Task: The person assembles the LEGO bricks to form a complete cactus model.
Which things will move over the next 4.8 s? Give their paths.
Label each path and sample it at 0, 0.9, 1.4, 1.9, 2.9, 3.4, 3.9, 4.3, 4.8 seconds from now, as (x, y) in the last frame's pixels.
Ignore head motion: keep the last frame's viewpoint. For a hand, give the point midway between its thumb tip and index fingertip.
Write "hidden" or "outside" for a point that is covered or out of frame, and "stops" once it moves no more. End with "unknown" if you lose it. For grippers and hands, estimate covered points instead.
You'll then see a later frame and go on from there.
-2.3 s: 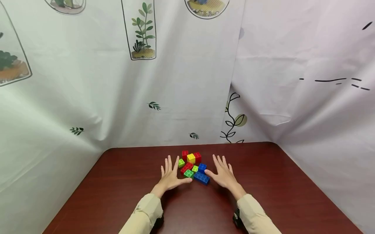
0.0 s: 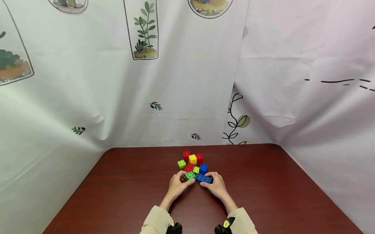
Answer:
long blue brick: (203, 179) (205, 178) (208, 176) (205, 173) (199, 171) (196, 173) stops
right hand: (200, 182) (202, 181) (205, 178) (201, 175) (195, 169) (192, 171) stops

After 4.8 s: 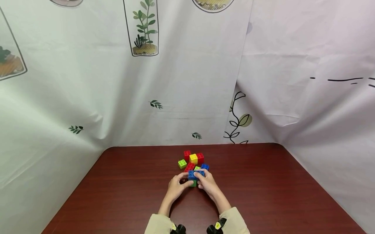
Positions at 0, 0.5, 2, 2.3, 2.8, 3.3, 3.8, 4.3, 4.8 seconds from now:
left hand: (189, 180) (189, 179) (189, 181) (188, 180) (184, 176) (177, 170) (175, 165) stops

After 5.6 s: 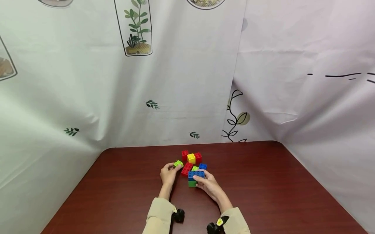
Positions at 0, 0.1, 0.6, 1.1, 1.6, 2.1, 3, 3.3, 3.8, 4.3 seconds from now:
lime green square brick: (178, 164) (178, 165) (178, 168) (179, 167) (180, 168) (180, 168) (186, 170) (188, 171) (190, 172) (191, 172)
left hand: (175, 166) (174, 167) (174, 170) (175, 169) (175, 170) (176, 170) (183, 171) (185, 173) (187, 173) (189, 172)

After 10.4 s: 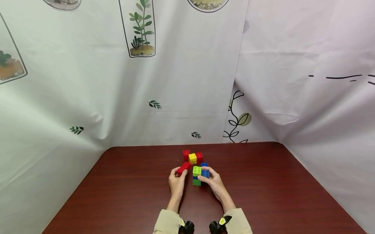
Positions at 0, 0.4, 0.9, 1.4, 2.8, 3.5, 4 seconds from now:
left hand: (181, 171) (180, 169) (181, 167) (183, 166) (190, 166) stops

